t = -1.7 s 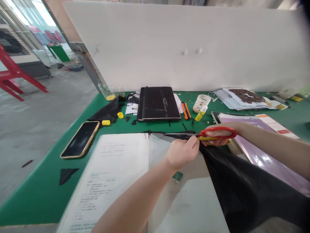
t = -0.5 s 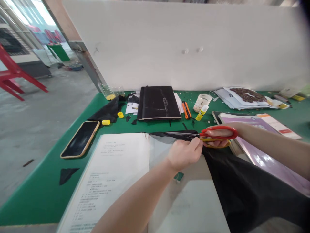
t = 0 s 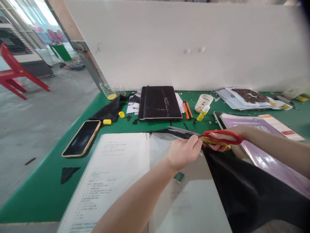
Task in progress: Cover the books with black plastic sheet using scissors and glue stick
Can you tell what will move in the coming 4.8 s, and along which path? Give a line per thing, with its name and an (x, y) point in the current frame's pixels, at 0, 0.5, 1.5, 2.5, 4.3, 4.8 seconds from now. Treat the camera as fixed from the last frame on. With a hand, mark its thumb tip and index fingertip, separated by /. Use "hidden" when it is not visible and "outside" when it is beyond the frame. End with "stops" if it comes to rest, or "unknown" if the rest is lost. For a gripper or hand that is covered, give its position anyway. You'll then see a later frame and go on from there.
red and yellow scissors: (204, 137) (204, 135) (200, 133) hidden (177, 133) (184, 121)
large black plastic sheet: (248, 188) (248, 188) (247, 185) (245, 184) (241, 185) (242, 188)
left hand: (198, 143)/(198, 142) (199, 145)/(200, 141) (199, 143)/(201, 141) (202, 145)/(203, 140) (203, 146)/(201, 146) (205, 150)/(204, 150)
right hand: (209, 135)/(212, 149) (207, 132)/(216, 145) (201, 126)/(202, 140) unknown

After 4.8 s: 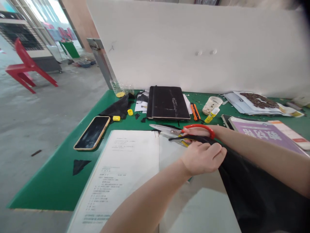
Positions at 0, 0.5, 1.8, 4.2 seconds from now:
red and yellow scissors: (198, 121) (209, 105) (241, 138) hidden
large black plastic sheet: (254, 193) (256, 192) (248, 186) (248, 186)
left hand: (219, 151)/(217, 151) (218, 151)/(219, 150) (226, 132)/(234, 129) unknown

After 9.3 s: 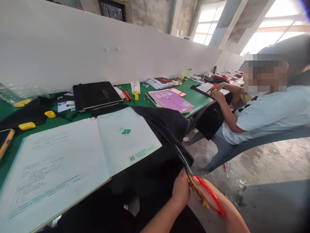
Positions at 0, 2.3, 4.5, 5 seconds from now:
red and yellow scissors: (195, 181) hidden (185, 161) (182, 155)
left hand: (190, 181)/(193, 169) (173, 150)/(178, 159) (171, 154)/(172, 167) (172, 155)/(172, 169)

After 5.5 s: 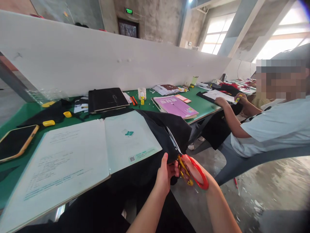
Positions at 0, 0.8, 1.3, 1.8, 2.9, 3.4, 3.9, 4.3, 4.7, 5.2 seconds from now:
red and yellow scissors: (184, 159) (179, 154) (180, 151) (176, 150) (172, 140) (171, 138) (169, 136) (168, 139) (167, 139) (166, 141)
large black plastic sheet: (169, 137) (168, 135) (168, 135) (168, 134) (167, 134) (167, 133) (166, 130) (167, 128) (167, 125) (165, 125)
left hand: (166, 153)/(177, 166) (173, 153)/(177, 168) (172, 153)/(176, 170) (172, 154)/(176, 170) (172, 156)/(176, 174) (172, 156)/(175, 174) (184, 176)/(184, 193) (144, 114)/(148, 107) (152, 102)/(152, 104) (147, 96)/(147, 97)
right hand: (182, 154)/(178, 168) (179, 150)/(176, 167) (180, 147)/(180, 163) (178, 144)/(171, 165) (169, 139)/(169, 150) (166, 137)/(170, 147) (164, 136)/(173, 145) (166, 136)/(169, 148) unknown

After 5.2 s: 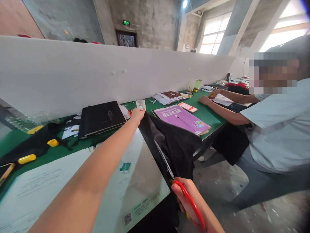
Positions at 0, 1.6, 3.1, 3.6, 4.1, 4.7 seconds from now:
red and yellow scissors: (175, 182) (173, 177) (172, 165) (171, 167) (172, 164) (176, 171)
large black plastic sheet: (170, 148) (174, 157) (173, 153) (170, 151) (172, 147) (175, 153)
left hand: (146, 112)/(147, 113) (158, 159)/(155, 166) (161, 152)/(159, 158) (146, 120)/(149, 122) (151, 111)/(149, 114) (149, 104)/(152, 101)
right hand: (168, 184)/(178, 195) (172, 174)/(170, 189) (168, 164)/(173, 174) (164, 169)/(177, 177) (170, 160)/(175, 176) (175, 169)/(178, 188)

